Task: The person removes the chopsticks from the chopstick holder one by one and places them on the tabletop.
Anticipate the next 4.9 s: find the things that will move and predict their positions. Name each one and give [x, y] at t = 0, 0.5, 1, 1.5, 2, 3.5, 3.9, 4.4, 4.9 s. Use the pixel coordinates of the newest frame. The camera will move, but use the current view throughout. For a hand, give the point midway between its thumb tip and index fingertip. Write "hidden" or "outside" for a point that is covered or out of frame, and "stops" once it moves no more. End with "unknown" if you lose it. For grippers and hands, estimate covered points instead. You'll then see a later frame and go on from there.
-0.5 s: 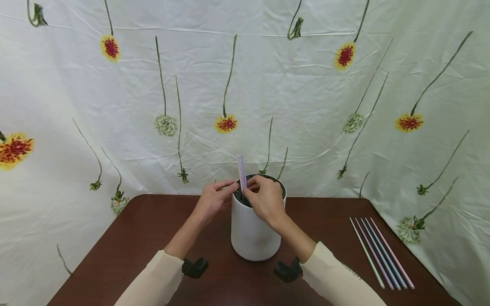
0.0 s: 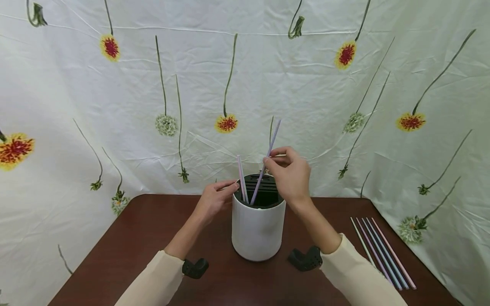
purple chopstick: [266, 162] [316, 159] [340, 201] [354, 231] [357, 246] stops
pale green chopstick: [244, 190] [244, 190] [244, 190] [244, 190] [244, 190] [244, 190] [245, 190] [247, 186] [275, 160]
right hand: [258, 157] [306, 146] [329, 186] [340, 217] [343, 231] [248, 181] [235, 188] [237, 183] [269, 144]

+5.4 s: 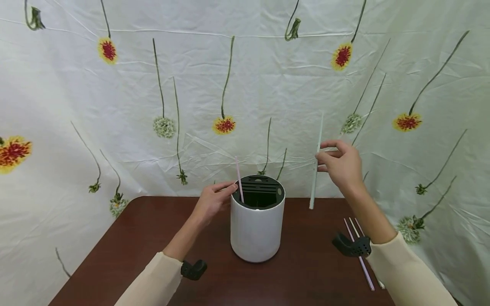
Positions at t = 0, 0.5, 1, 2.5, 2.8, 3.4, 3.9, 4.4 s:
pale green chopstick: [317, 161] [339, 211] [346, 244] [346, 252] stops
pink chopstick: [241, 190] [241, 190] [241, 190] [241, 190] [241, 189] [244, 184] [274, 162] [317, 171]
right hand: [307, 151] [326, 197] [333, 229] [244, 184] [231, 189] [233, 186] [268, 149] [306, 163]

